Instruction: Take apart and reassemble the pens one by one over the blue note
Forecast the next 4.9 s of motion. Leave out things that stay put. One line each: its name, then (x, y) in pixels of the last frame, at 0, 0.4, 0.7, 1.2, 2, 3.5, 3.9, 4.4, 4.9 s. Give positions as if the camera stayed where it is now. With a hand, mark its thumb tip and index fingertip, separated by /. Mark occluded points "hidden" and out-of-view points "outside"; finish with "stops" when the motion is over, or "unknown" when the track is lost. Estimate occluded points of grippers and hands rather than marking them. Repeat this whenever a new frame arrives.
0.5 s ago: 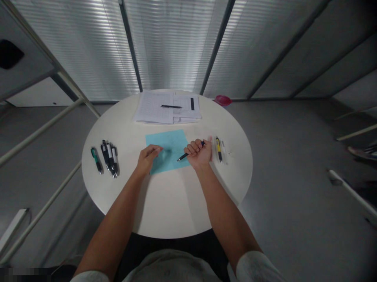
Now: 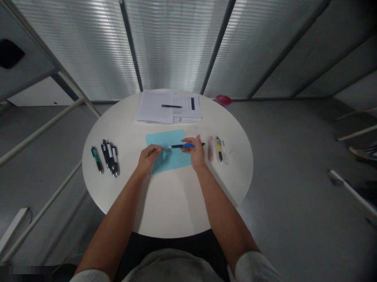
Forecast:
blue pen with black grip: (186, 146) (187, 149) (181, 156) (185, 154) (189, 145) hidden (209, 149) stops
left hand: (161, 150)/(163, 150) (160, 147)/(163, 150) (160, 147)/(163, 150) (161, 148)/(163, 151) (161, 148)/(164, 151) (161, 149)/(164, 152) (160, 151)/(163, 151) (145, 150)/(145, 148) (141, 149)/(140, 147)
right hand: (197, 135)/(186, 142) (181, 147)/(179, 148) (175, 154)/(174, 159) (180, 152)/(178, 157) (184, 143)/(186, 137) (201, 144)/(197, 139) (183, 149)/(177, 148) stops

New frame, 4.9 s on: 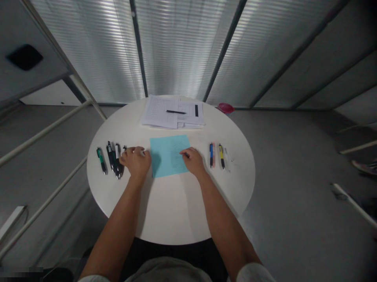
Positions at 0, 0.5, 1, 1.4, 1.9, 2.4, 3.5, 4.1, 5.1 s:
white pen with black grip: (123, 163) (127, 166) (154, 158) (172, 156) (174, 150) stops
left hand: (145, 152)/(144, 150) (140, 154)/(141, 147) (165, 155)/(168, 150) (175, 159)/(178, 158) (163, 151)/(163, 152) (162, 149)/(161, 147) stops
right hand: (185, 155)/(180, 154) (185, 155)/(180, 154) (182, 152)/(178, 149) (177, 153)/(174, 155) (191, 143)/(187, 146) (189, 145)/(187, 146) stops

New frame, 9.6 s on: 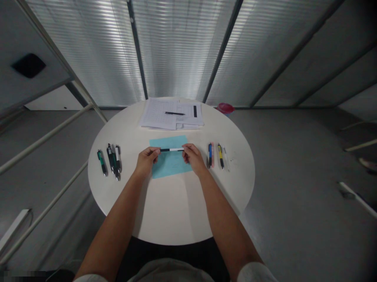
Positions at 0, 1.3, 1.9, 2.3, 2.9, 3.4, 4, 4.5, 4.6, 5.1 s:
white pen with black grip: (172, 150) (179, 148) (182, 147) (182, 148) (181, 149) (183, 148) (193, 147) (192, 148) (192, 147) (187, 143)
left hand: (160, 151)/(160, 150) (158, 148)/(157, 150) (160, 155)/(161, 154) (159, 156)/(162, 150) (167, 157)/(168, 154) (163, 155)/(163, 154) (158, 152)/(158, 152) stops
right hand: (184, 148)/(184, 148) (190, 144)/(189, 145) (193, 142)/(192, 144) (193, 142)/(191, 145) (191, 143)/(190, 145) (195, 141)/(192, 144) (203, 141)/(200, 143) (197, 145)/(195, 144) (199, 145)/(197, 144) (190, 149)/(188, 147)

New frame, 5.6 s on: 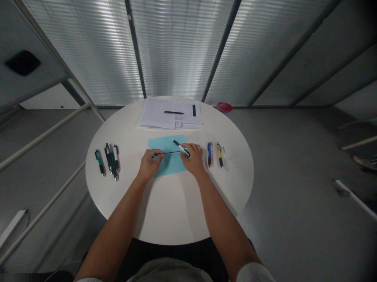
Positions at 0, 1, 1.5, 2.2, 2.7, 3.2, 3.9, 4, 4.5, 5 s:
left hand: (162, 155)/(162, 153) (157, 153)/(159, 148) (146, 151)/(148, 148) (173, 173)/(172, 171) (171, 172)/(172, 172) (167, 162)/(169, 161) (164, 160)/(167, 160) stops
right hand: (182, 152)/(180, 147) (185, 149)/(182, 145) (187, 149)/(185, 145) (184, 151)/(182, 149) (184, 152)/(182, 150) (182, 152)/(181, 149) (184, 150)/(182, 148) (185, 149)/(183, 147) (190, 148)/(185, 145) (190, 145)/(186, 144)

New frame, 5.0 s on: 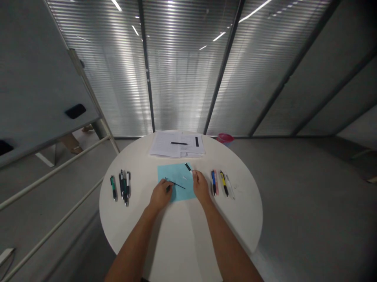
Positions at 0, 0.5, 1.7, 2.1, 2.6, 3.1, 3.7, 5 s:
white pen with black grip: (191, 171) (194, 172) (189, 177) (181, 182) (179, 180) (178, 181) (178, 180) (184, 183)
right hand: (194, 172)/(191, 172) (195, 174)/(194, 168) (187, 178)/(187, 177) (177, 182)/(176, 182) (178, 182)/(175, 178) (177, 183)/(174, 178) (177, 183)/(174, 178) (181, 185)/(179, 181)

